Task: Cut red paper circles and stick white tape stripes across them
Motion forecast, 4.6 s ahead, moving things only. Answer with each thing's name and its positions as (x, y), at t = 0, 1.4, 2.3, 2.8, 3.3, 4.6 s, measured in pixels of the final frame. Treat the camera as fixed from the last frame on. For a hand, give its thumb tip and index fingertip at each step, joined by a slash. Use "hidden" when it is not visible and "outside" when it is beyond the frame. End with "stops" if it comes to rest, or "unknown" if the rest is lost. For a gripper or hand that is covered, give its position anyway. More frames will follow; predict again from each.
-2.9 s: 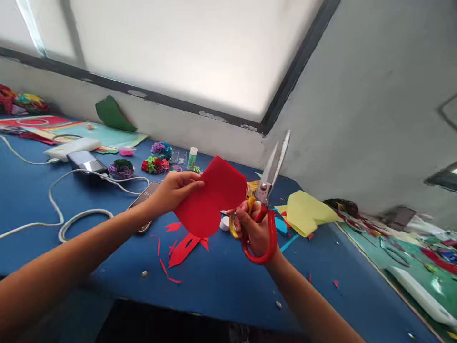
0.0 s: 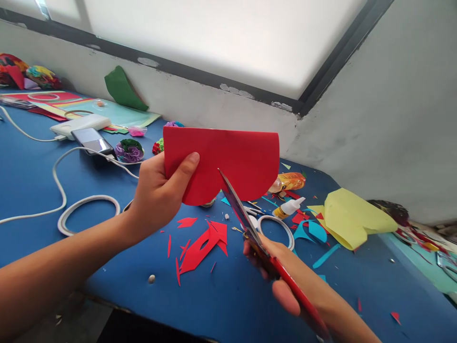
folded red paper: (221, 163) (222, 162) (220, 162) (222, 162) (217, 155) (212, 145)
red and yellow handled scissors: (261, 250) (259, 250) hidden hidden (252, 260) (255, 250)
left hand: (200, 152)/(201, 169) (200, 152)/(194, 177) (196, 155)/(192, 179) (197, 154)/(193, 175) (191, 149)/(189, 172) (187, 137)/(187, 143)
right hand: (249, 264)/(249, 262) (243, 253)/(252, 268) unknown

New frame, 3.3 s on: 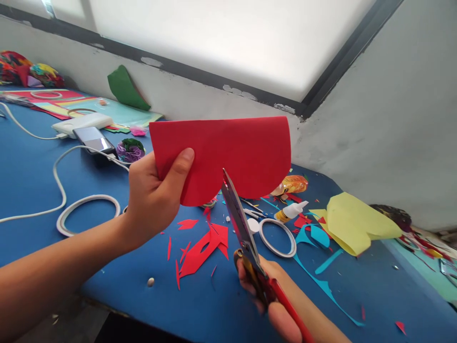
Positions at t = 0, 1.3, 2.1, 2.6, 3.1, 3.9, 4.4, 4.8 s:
folded red paper: (221, 157) (216, 146) (205, 138) (289, 188) (224, 192) (213, 177) (261, 241) (236, 265)
red and yellow handled scissors: (254, 265) (257, 254) (261, 234) (311, 212) (274, 243) (269, 251) (310, 219) (290, 215)
left hand: (195, 150)/(192, 173) (191, 138)/(191, 144) (182, 134)/(183, 145) (229, 196)/(229, 196) (234, 194)/(227, 172) (218, 170)/(214, 164) (246, 290)/(273, 259) (242, 242)/(242, 226)
right hand: (245, 271)/(241, 277) (244, 243)/(246, 274) (252, 251)/(249, 249) (283, 218)/(270, 220) (261, 283)/(255, 291) (314, 304)/(250, 278) (282, 248)/(266, 262) (262, 245)/(256, 242)

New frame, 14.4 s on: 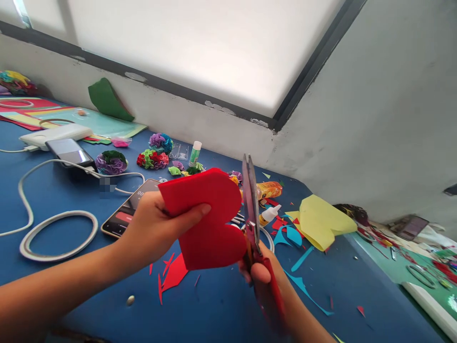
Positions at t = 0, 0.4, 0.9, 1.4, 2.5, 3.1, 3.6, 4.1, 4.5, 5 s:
folded red paper: (204, 217) (201, 267) (178, 300) (208, 237) hidden (145, 164) (147, 164) (168, 178) (169, 187) (171, 192)
red and yellow handled scissors: hidden (271, 221) (261, 231) (277, 217) (235, 255) (233, 251) (234, 253) (235, 250) (236, 252) (236, 255)
left hand: (210, 205)/(210, 206) (225, 245)/(219, 250) (222, 271)/(209, 274) (227, 251)/(224, 248) unknown

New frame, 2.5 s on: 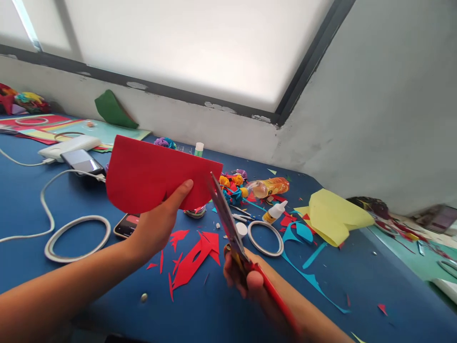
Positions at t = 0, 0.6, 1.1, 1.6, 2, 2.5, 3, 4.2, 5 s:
folded red paper: hidden (148, 169) (150, 169) (171, 181) (173, 190) (174, 194) (171, 190) (170, 175) (176, 158)
red and yellow handled scissors: (240, 252) (238, 249) (239, 251) (241, 248) (243, 250) (243, 253) (242, 250) (249, 246) (249, 249)
right hand: (258, 272)/(230, 271) (253, 270)/(230, 271) (259, 276)/(229, 265) (250, 275)/(230, 257) (232, 247)/(226, 258) (224, 290)/(224, 261) (235, 277)/(229, 263) (238, 257)/(248, 263) (259, 266)/(246, 262)

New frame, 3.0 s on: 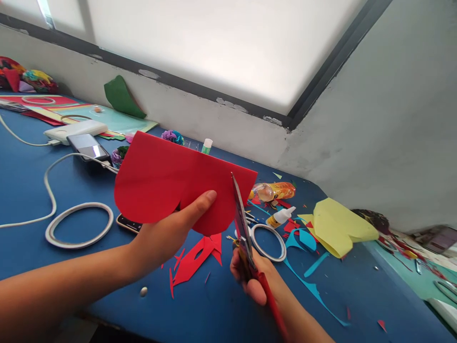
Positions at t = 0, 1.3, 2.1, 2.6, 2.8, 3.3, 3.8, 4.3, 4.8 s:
folded red paper: (183, 183) (183, 167) (191, 150) (204, 171) (202, 171) (200, 170) (198, 164) stops
red and yellow handled scissors: (247, 252) (256, 249) (257, 251) (248, 249) (248, 251) stops
left hand: (209, 192)/(212, 193) (211, 179)/(205, 183) (211, 173)/(212, 177) (221, 197)/(217, 210) (220, 198)/(216, 210) (219, 197)/(213, 211) (216, 196)/(209, 212) stops
right hand: (241, 279)/(231, 263) (245, 259)/(253, 265) (270, 271)/(250, 264) (250, 281)/(234, 258) (239, 258)/(234, 259) (234, 269)/(230, 258) (245, 249)/(232, 261) (234, 251)/(232, 266) (233, 256)/(231, 262)

